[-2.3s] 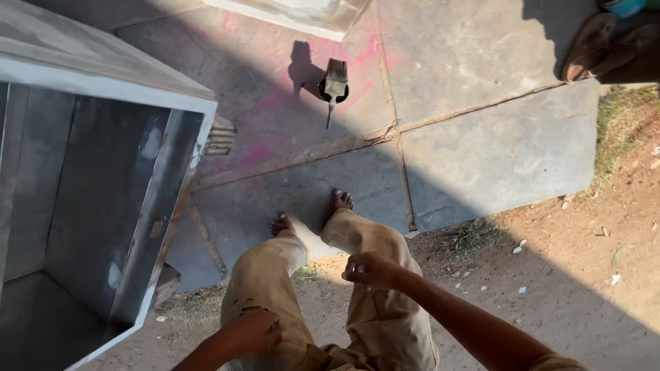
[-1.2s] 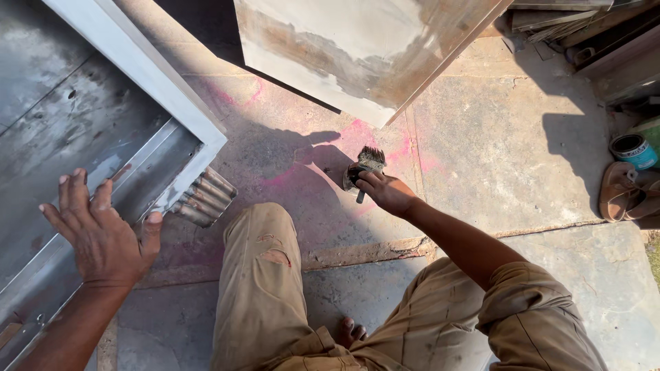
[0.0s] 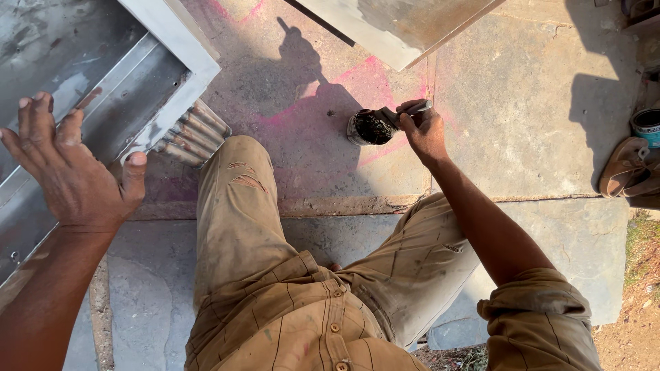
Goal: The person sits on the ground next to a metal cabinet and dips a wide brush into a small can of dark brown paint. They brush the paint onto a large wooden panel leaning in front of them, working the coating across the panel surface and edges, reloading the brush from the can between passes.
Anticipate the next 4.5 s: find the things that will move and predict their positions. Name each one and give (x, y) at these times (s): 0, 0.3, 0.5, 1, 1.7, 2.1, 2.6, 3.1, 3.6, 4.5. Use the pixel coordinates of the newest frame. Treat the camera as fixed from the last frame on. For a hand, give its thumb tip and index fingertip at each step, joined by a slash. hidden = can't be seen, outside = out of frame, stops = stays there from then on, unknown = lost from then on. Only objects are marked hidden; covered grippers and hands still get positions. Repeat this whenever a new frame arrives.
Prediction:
wide paintbrush with grey handle: (397, 116) (411, 112) (417, 111) (448, 121) (459, 132) (417, 122) (387, 118) (389, 117) (420, 118) (421, 126)
left hand: (133, 154)/(75, 116) (133, 152)/(73, 115) (163, 154)/(127, 128) (334, 171)/(329, 143) (206, 170)/(174, 148) (166, 167)/(131, 151) (234, 201)/(213, 179) (237, 201)/(216, 178) (238, 200)/(217, 176) (247, 197)/(229, 172)
right hand: (402, 116)/(402, 110) (424, 108)/(422, 103) (431, 108)/(429, 102) (477, 128)/(479, 119) (481, 147)/(481, 139) (431, 117)/(425, 110) (381, 115)/(384, 111) (393, 113)/(391, 108) (444, 112)/(443, 104) (461, 125)/(460, 124)

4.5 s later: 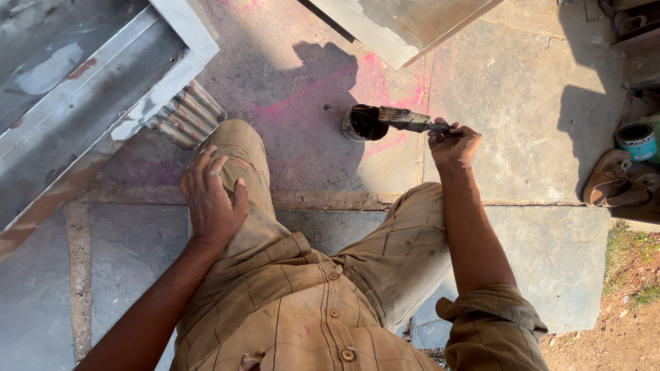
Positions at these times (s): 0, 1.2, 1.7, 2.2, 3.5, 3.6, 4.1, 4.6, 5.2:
wide paintbrush with grey handle: (417, 124) outside outside outside hidden hidden hidden hidden hidden
left hand: (239, 183)/(222, 155) (48, 106)/outside (45, 89)/outside (42, 79)/(2, 75) (55, 71)/(7, 58) (50, 69)/(3, 54) (52, 68)/(5, 55) (50, 64)/(16, 61) (36, 62)/(13, 68)
right hand: (456, 125)/(455, 124) outside outside outside unknown

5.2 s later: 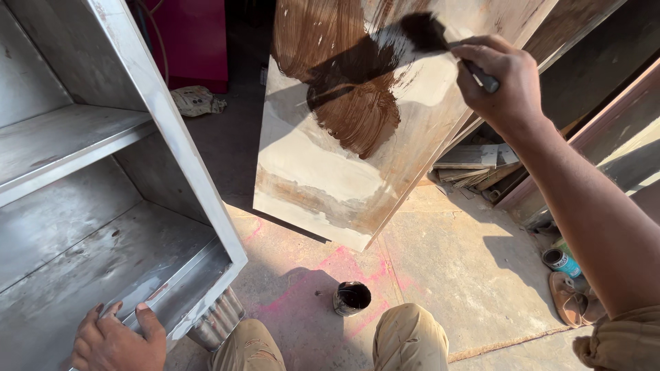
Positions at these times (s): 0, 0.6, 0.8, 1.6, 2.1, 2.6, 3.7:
wide paintbrush with grey handle: (450, 47) (453, 104) (471, 100) (472, 82) (460, 69) (439, 28) (312, 110)
right hand: (453, 80)/(444, 71) (473, 119)/(466, 112) (479, 134)/(474, 124) (473, 110)/(471, 96) (457, 100)/(455, 85) (437, 56)/(435, 41) (331, 118)/(322, 113)

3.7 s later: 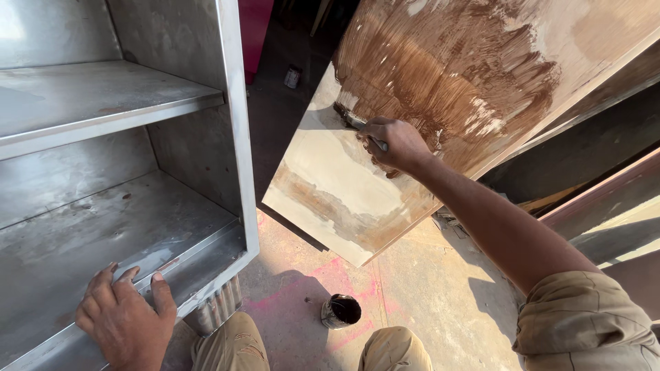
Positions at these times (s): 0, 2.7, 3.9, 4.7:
wide paintbrush with grey handle: (357, 124) (557, 63) (472, 161) hidden
left hand: (157, 279)/(131, 273) (155, 275)/(133, 280) (144, 289)/(127, 289) (150, 282)/(127, 281)
right hand: (373, 135)/(365, 129) (502, 67)/(502, 73) (495, 173)/(492, 164) unknown

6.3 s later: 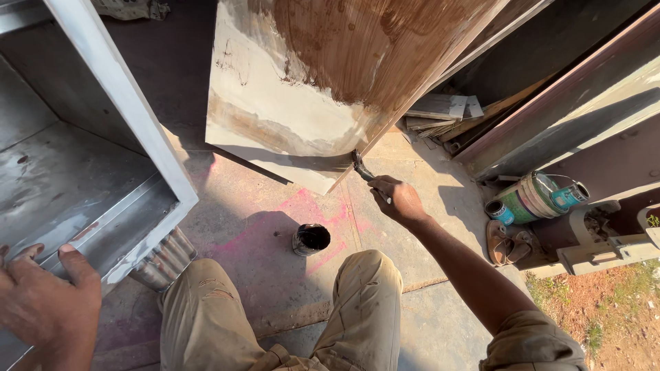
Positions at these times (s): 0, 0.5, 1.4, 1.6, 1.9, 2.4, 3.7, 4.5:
wide paintbrush with grey handle: (365, 173) outside (250, 32) (253, 16) (241, 11) (246, 21) (300, 76) hidden
left hand: (57, 265)/(32, 265) (56, 257)/(36, 257) (68, 246)/(39, 250) (69, 246)/(38, 247) (66, 247)/(37, 246) (69, 247)/(39, 246) (198, 181)/(204, 163) (165, 179)/(163, 172)
right hand: (377, 183)/(374, 175) (408, 15)/(401, 8) (262, 64)/(258, 57) (252, 53)/(249, 46) (246, 33)/(244, 29) (254, 53)/(251, 46) (293, 104)/(290, 95) unknown

